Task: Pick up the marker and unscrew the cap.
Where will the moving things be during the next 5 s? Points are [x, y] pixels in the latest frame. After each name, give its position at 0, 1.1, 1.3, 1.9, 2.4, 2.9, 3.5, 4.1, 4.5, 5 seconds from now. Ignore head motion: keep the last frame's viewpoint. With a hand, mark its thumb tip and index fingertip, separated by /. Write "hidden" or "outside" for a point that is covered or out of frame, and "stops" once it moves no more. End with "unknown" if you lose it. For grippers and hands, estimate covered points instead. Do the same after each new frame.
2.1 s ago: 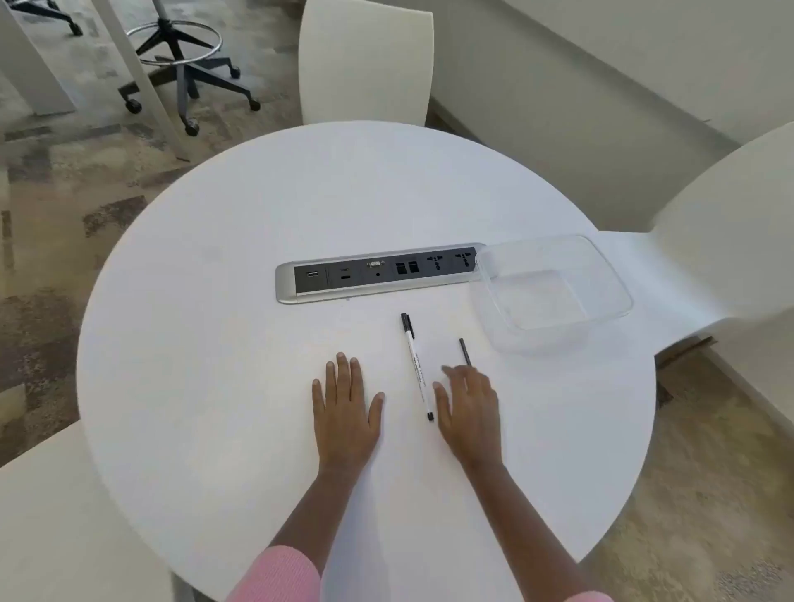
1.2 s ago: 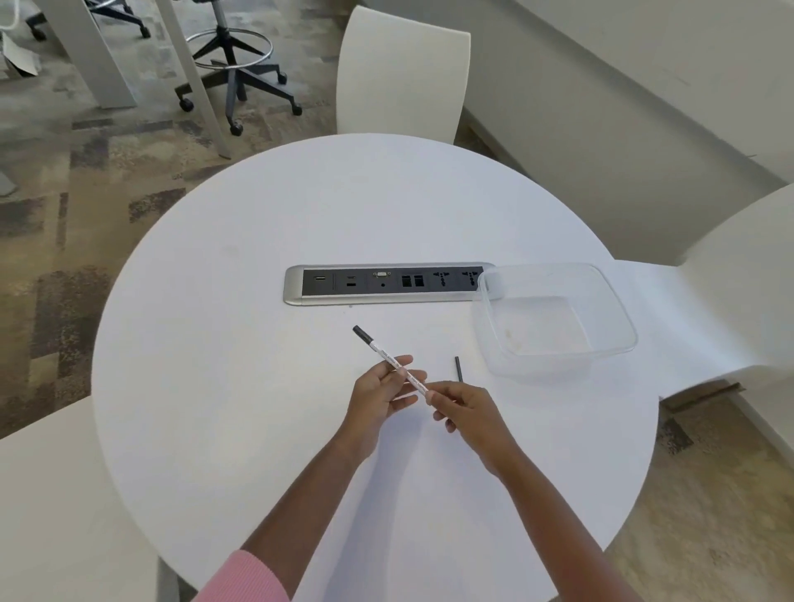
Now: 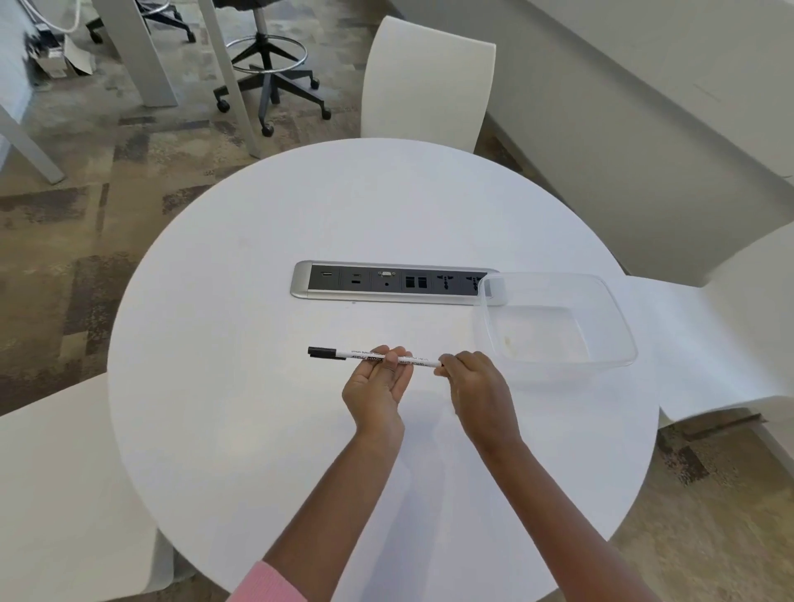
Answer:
white marker with black cap: [375, 357] [356, 343] [356, 342] [358, 343] [358, 349] stops
left hand: [394, 353]/[392, 347] [386, 341]/[384, 337] [385, 339]/[384, 336] [387, 341]/[387, 338] [385, 345]/[386, 340] [390, 347]/[390, 345] [386, 351]/[384, 345] stops
right hand: [444, 378]/[443, 377] [427, 353]/[423, 364] [428, 352]/[416, 357] [426, 340]/[427, 379] [429, 337]/[432, 374] [432, 345]/[425, 359] [424, 352]/[424, 359] [421, 352]/[421, 372] [423, 352]/[426, 366] [418, 374]/[416, 385]

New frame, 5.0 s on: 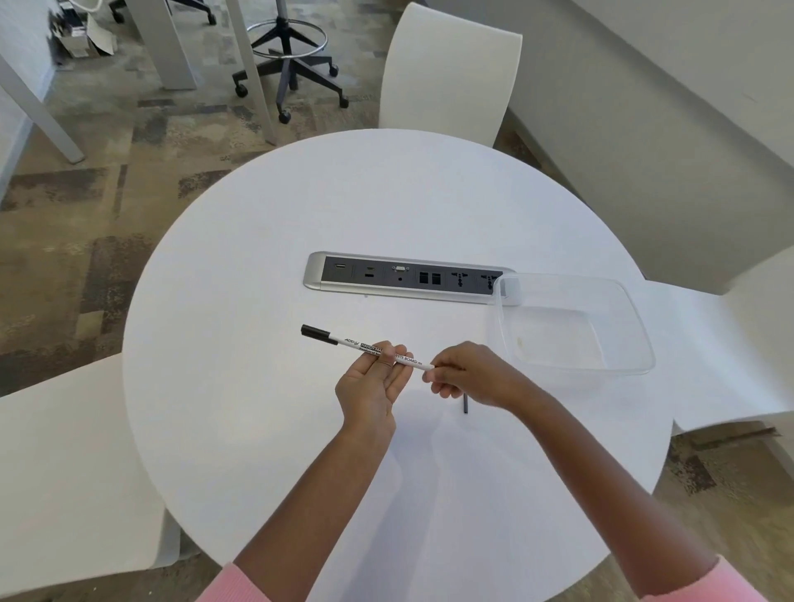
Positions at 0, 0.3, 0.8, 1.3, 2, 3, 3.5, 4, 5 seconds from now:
white marker with black cap: [368, 349] [361, 345] [374, 323] [365, 330] [369, 334] [380, 335] [375, 334] [376, 335] [373, 343]
short black end cap: hidden hidden hidden [439, 337] hidden [456, 336] [452, 339] [448, 342] [450, 352]
left hand: [395, 350]/[396, 345] [389, 345]/[388, 340] [393, 322]/[393, 302] [389, 325]/[384, 319] [392, 330]/[388, 323] [404, 330]/[401, 325] [399, 330]/[396, 325] [398, 332]/[396, 327] [398, 339]/[395, 334]
right hand: [430, 372]/[427, 383] [439, 367]/[428, 367] [432, 352]/[433, 364] [440, 338]/[440, 344] [442, 332]/[442, 347] [451, 337]/[447, 339] [444, 334]/[443, 341] [447, 338]/[445, 337] [444, 358]/[443, 345]

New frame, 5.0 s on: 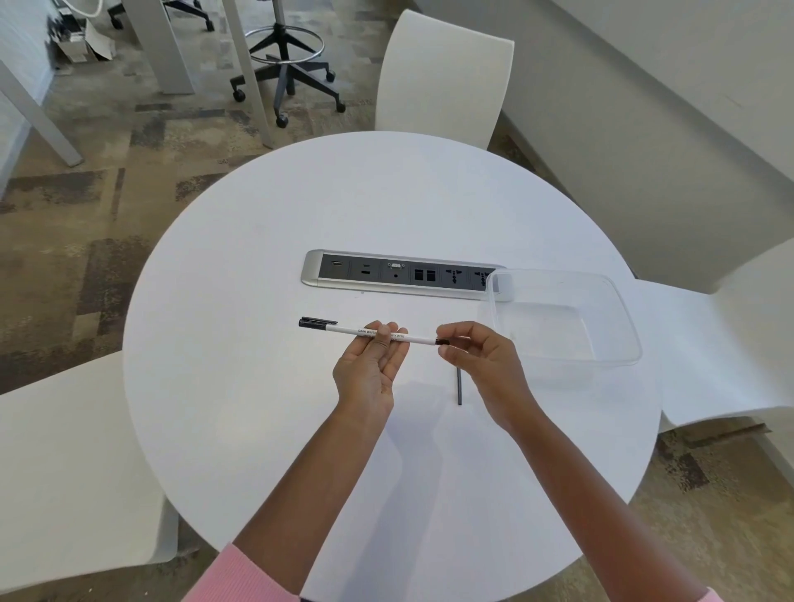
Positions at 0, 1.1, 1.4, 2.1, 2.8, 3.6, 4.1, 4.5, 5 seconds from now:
white marker with black cap: [368, 333] [365, 330] [355, 329] [360, 322] [368, 312] [366, 310] [362, 312] [370, 313] [366, 320]
left hand: [392, 329]/[389, 324] [397, 327]/[399, 314] [406, 330]/[411, 323] [414, 327]/[418, 322] [417, 312]/[419, 314] [414, 314]/[417, 314] [412, 317]/[415, 318] [420, 318]/[422, 321] [411, 325]/[413, 324]
right hand: [437, 347]/[436, 334] [436, 341]/[430, 341] [424, 350]/[422, 340] [427, 331]/[420, 349] [431, 333]/[436, 332] [433, 330]/[436, 335] [425, 331]/[420, 354] [430, 329]/[430, 355] [424, 335]/[425, 365]

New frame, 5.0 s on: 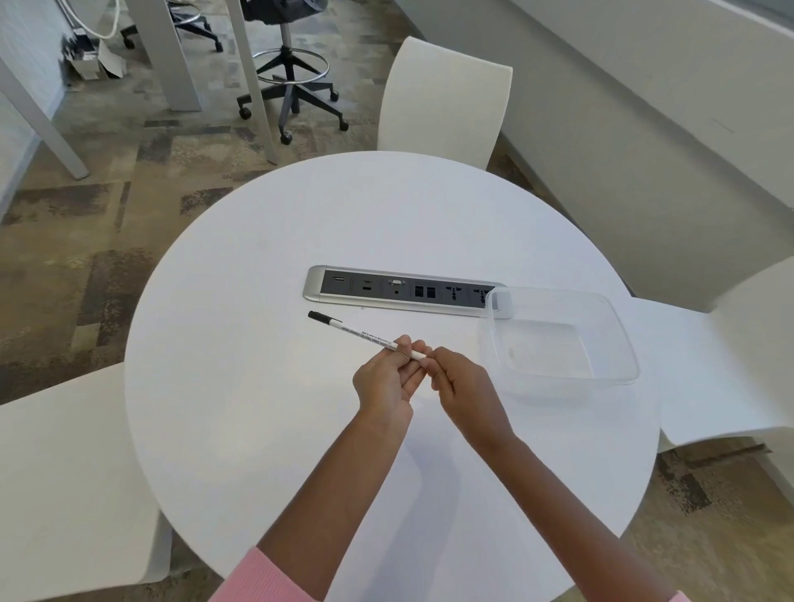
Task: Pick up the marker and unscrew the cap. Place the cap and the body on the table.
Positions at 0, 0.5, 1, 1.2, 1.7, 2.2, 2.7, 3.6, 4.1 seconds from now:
white marker with black cap: [367, 336] [334, 334] [343, 353] [345, 357] [346, 365] [409, 382] [443, 351] [444, 379] [435, 381]
short black end cap: hidden [440, 369] [440, 388] [437, 389] [437, 387] [431, 379] stops
left hand: [411, 342]/[414, 342] [382, 334]/[383, 336] [389, 357]/[391, 358] [390, 360]/[392, 362] [388, 367]/[391, 368] [419, 387]/[428, 402] [361, 376]/[405, 395] [369, 378]/[393, 386] [373, 401]/[359, 388]
right hand: [424, 353]/[425, 382] [447, 374]/[448, 382] [449, 392]/[451, 404] [446, 394]/[448, 403] [434, 394]/[438, 399] [403, 369]/[401, 390] [421, 359]/[415, 369] [427, 385]/[423, 391] [423, 387]/[422, 384]

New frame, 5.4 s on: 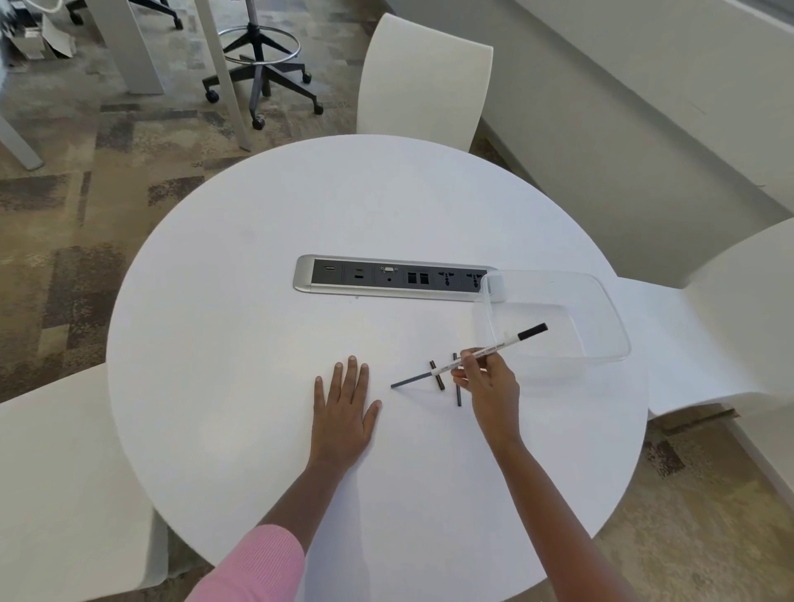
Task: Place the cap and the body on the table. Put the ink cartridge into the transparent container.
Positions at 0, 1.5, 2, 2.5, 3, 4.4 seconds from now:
white marker with black cap: [489, 350] [415, 386] [421, 374] [408, 371] stops
blue-gray ink cartridge: [412, 380] [396, 373] [396, 373] [396, 373] [390, 365] [534, 318]
left hand: [369, 391]/[356, 375] [370, 393]/[358, 372] [370, 392]/[358, 374] [369, 393]/[358, 372] [369, 392]/[358, 373] [385, 380]/[368, 378]
right hand: [467, 352]/[460, 357] [421, 395]/[421, 401] [429, 387]/[431, 382] [405, 378]/[412, 372] [395, 381]/[398, 368] [558, 325]/[545, 325]

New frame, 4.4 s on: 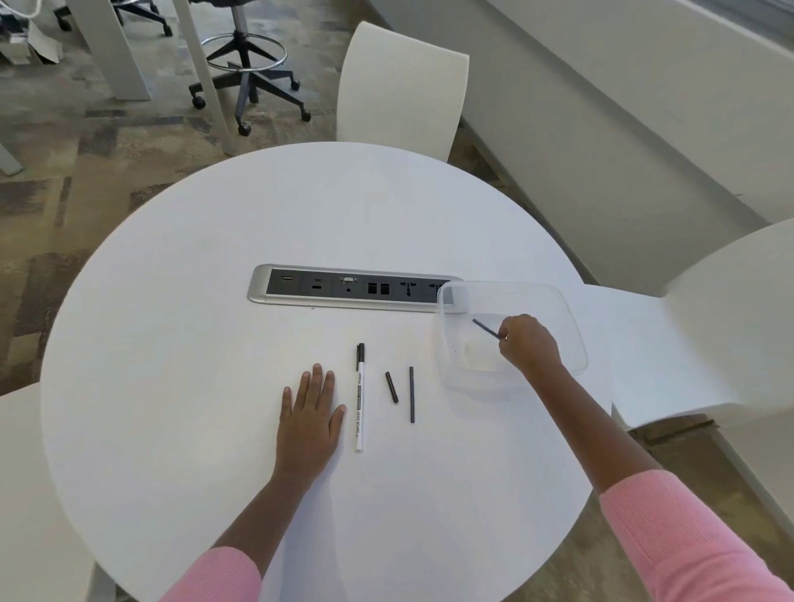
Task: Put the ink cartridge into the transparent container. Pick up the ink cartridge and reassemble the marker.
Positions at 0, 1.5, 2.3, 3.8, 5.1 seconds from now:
white marker with black cap: [360, 397] [360, 397] [338, 386] [315, 377] [317, 376]
dark gray ink cartridge: [412, 395] [412, 395] [412, 395] [403, 376] hidden
left hand: [335, 395]/[322, 392] [334, 396]/[326, 396] [323, 388]/[332, 386] [327, 369]/[329, 372] [326, 368]/[328, 368]
right hand: [515, 338]/[504, 337] [396, 384]/[390, 388] [344, 414]/[347, 413] [389, 380]/[384, 377] [375, 376]/[403, 331]

